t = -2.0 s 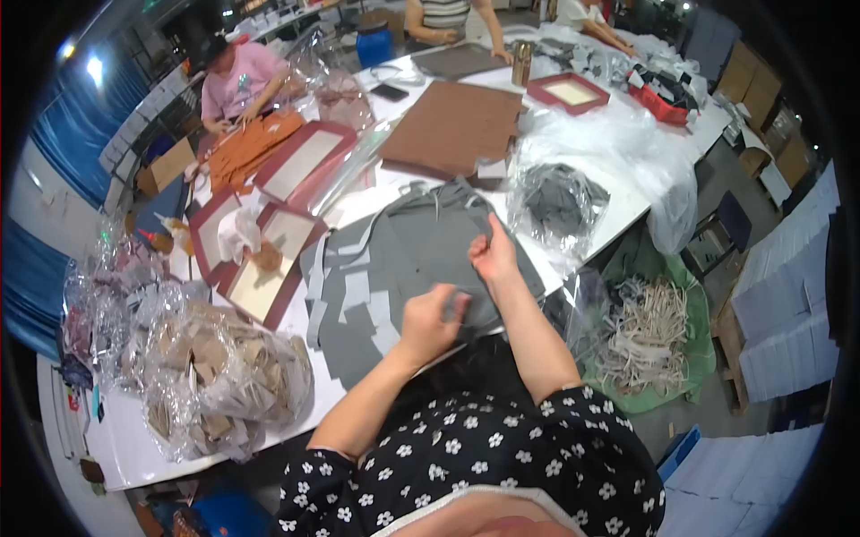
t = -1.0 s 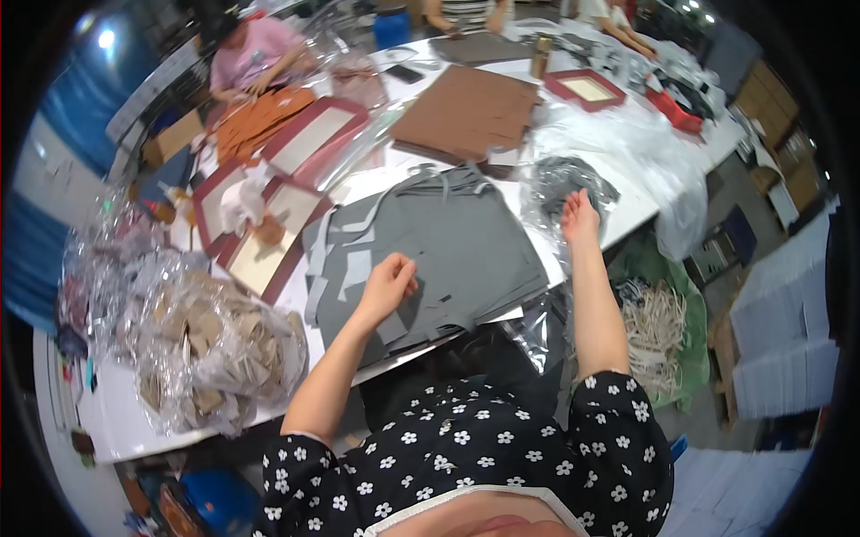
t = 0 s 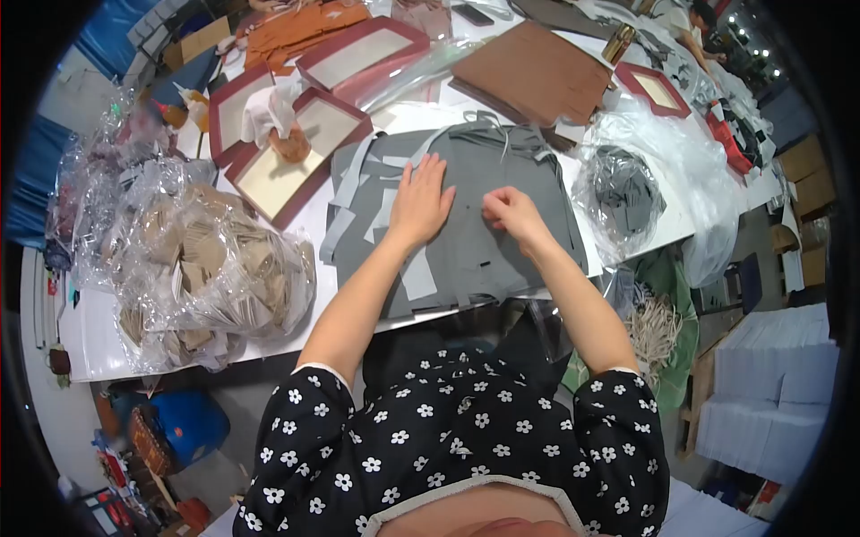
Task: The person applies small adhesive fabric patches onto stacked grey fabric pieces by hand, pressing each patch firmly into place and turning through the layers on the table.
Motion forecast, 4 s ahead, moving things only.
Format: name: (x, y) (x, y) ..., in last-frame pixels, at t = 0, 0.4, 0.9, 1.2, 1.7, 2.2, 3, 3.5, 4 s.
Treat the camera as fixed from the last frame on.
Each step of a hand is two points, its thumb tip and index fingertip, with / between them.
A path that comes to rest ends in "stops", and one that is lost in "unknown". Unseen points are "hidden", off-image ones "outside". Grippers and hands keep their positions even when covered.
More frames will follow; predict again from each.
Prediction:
small stack of grey fabric squares: hidden hidden hidden (454, 256) (448, 257) (453, 259) (585, 240) (505, 217) (490, 236)
left hand: (451, 191)/(441, 164) (460, 243)/(464, 217) (450, 258)/(457, 224) (436, 253)/(447, 219) (432, 244)/(450, 216) (424, 249)/(451, 212) (442, 237)/(448, 211) (506, 221)/(507, 217) (499, 232)/(499, 229)
right hand: (485, 198)/(487, 203) (490, 256)/(481, 251) (472, 237)/(479, 249) (450, 244)/(474, 246) (444, 253)/(466, 257) (451, 266)/(469, 262) (608, 215)/(592, 217) (515, 223)/(513, 214) (524, 208)/(496, 207)

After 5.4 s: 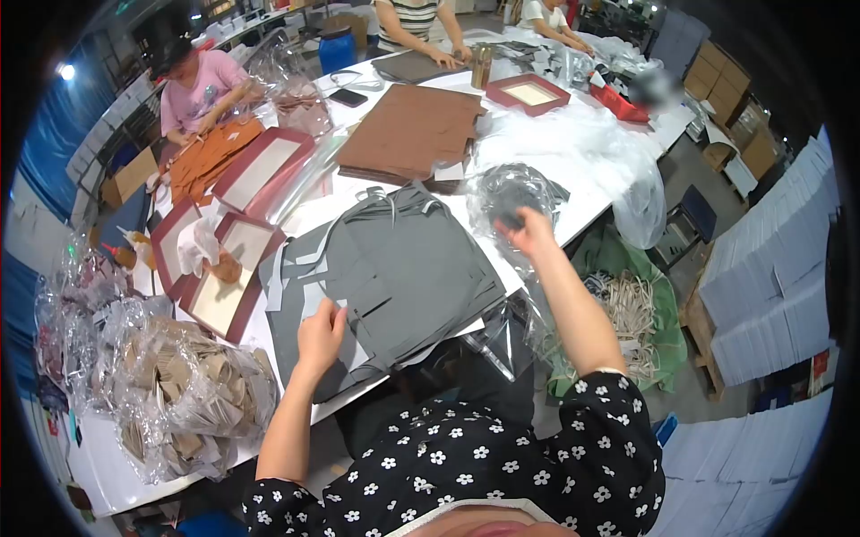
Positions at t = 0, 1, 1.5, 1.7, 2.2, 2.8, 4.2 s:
clear plastic bag of grey fabric pieces: (515, 201) (525, 204) (523, 192) (517, 200) (530, 191) (528, 190) (529, 183)
left hand: (345, 311)/(333, 317) (331, 325)/(320, 336) (327, 328)/(317, 339) stops
right hand: (518, 207)/(512, 204) (523, 244)/(526, 239) (540, 159)/(542, 159) (511, 229)/(519, 227) (555, 168)/(557, 155) (555, 140)/(570, 142) (543, 197)/(524, 176)

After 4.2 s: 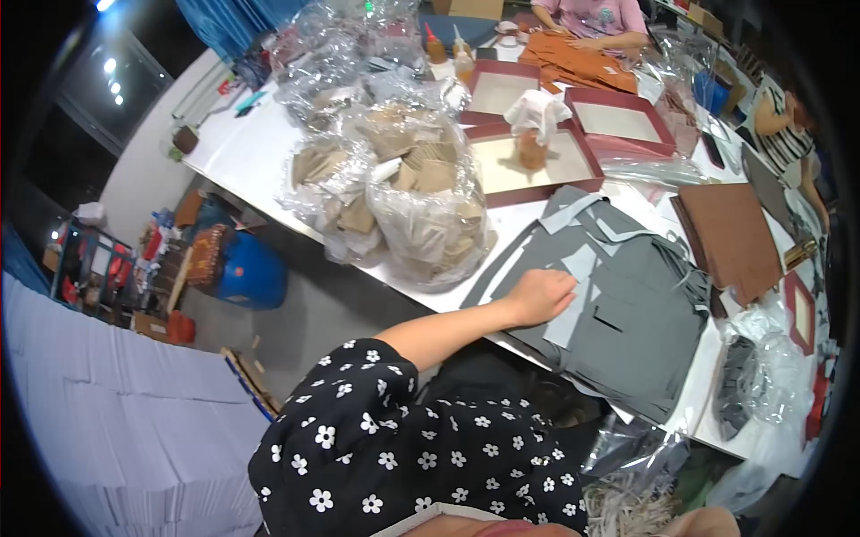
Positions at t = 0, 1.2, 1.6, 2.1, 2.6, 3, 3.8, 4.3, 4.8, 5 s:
small stack of grey fabric squares: (613, 309) (613, 309) (613, 309) (613, 309) (609, 303) (611, 302) (619, 297) (630, 305) (636, 311) (635, 312)
left hand: (573, 297)/(563, 291) (574, 299)/(566, 293) (596, 291)/(587, 283) (606, 315)/(628, 285) (612, 265)/(630, 255) (610, 265)/(633, 262) (609, 264)/(633, 261) (605, 265)/(633, 262) (613, 273)/(637, 264) (613, 274)/(636, 263)

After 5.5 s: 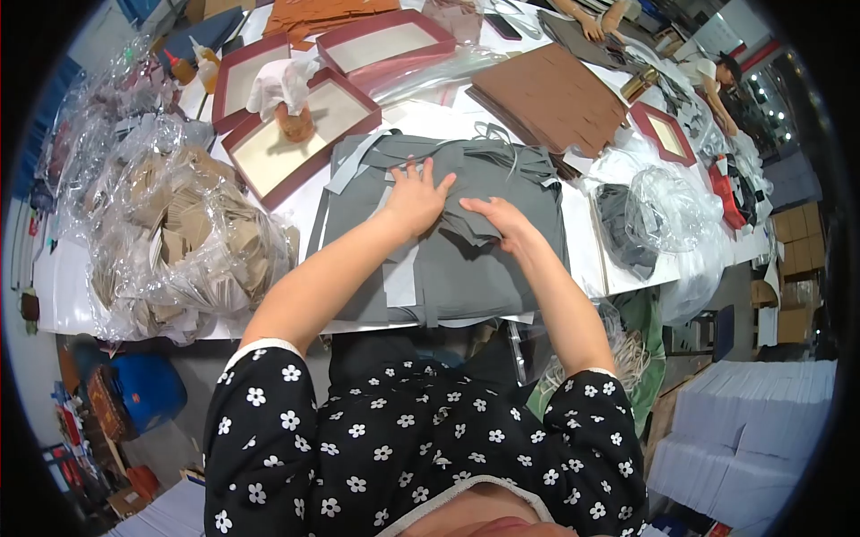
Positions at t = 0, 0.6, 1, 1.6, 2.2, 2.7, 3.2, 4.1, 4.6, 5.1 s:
small stack of grey fabric squares: (476, 222) (512, 275) (505, 247) (476, 241) (610, 218) (663, 219) hidden hidden hidden hidden
left hand: (431, 200)/(449, 173) (441, 206)/(458, 175) (526, 247)/(504, 249) (440, 163)/(438, 180) (497, 243)/(488, 252) (438, 243)/(435, 255) unknown
right hand: (463, 202)/(464, 208) (521, 244)/(505, 246) (497, 260)/(521, 248) (490, 267)/(510, 268) (641, 215)/(637, 218) (679, 190)/(679, 185) unknown

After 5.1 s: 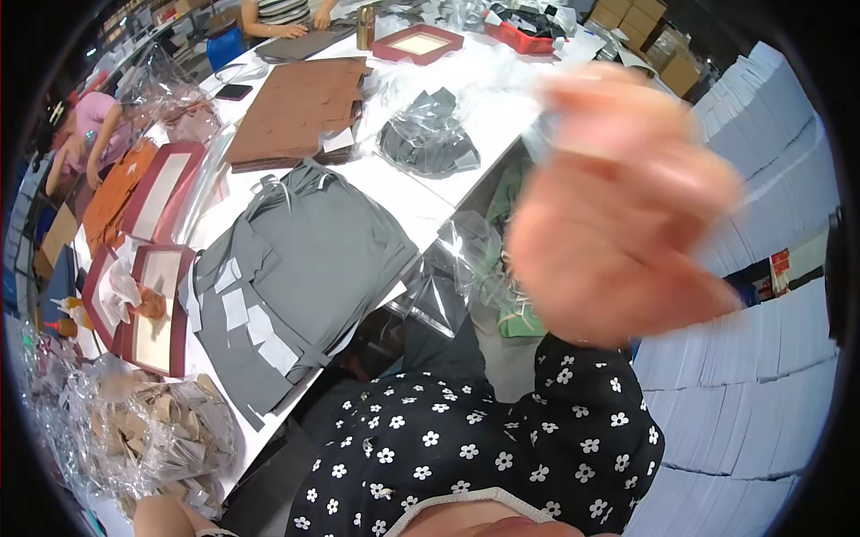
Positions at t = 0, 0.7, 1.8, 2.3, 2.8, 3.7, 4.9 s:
small stack of grey fabric squares: hidden (253, 250) (241, 257) (251, 260) (255, 279) (252, 286) (255, 302)
tangle of thin grey fabric strips: (269, 196) (269, 196) (269, 196) (262, 204) (253, 258) (264, 229) (276, 229)
left hand: (291, 444)/(275, 404) (254, 278)/(235, 253) (252, 285)/(220, 257) (254, 278)/(214, 255) (250, 283)/(222, 261) (216, 232)/(221, 254) (210, 251)/(222, 264)
right hand: (707, 319)/(674, 156) (269, 230)/(272, 238) (222, 239)/(243, 238) (234, 239)/(242, 235) (252, 272)/(267, 266) (233, 274)/(237, 275) (246, 312)/(252, 280)

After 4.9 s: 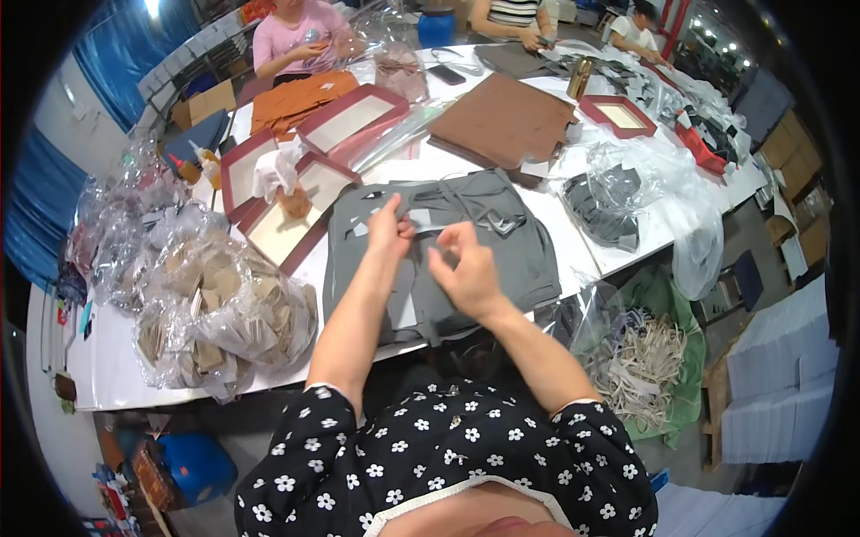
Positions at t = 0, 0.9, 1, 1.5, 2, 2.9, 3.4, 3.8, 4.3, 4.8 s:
small stack of grey fabric squares: (445, 254) (444, 253) (440, 261) (462, 259) (666, 142) hidden hidden hidden hidden hidden
stack of fabric squares with pale grey top: hidden hidden hidden hidden hidden (406, 312) (406, 312) (406, 312) (406, 313) (391, 350)
left hand: (394, 193)/(398, 209) (439, 225)/(436, 225) (428, 222)/(434, 227) (452, 234)/(447, 241) (417, 264)/(414, 262) (408, 298)/(409, 269) (374, 284)/(376, 264) (375, 295)/(372, 270) (394, 287)/(411, 268) (395, 284)/(407, 263)
right hand: (424, 257)/(444, 236) (448, 244)/(464, 238) (440, 253)/(456, 251) (462, 228)/(466, 218) (666, 143)/(685, 134) (425, 300)/(438, 300) (426, 289)/(426, 296) (397, 293)/(410, 304) (396, 312)/(425, 311) (398, 343)/(399, 339)

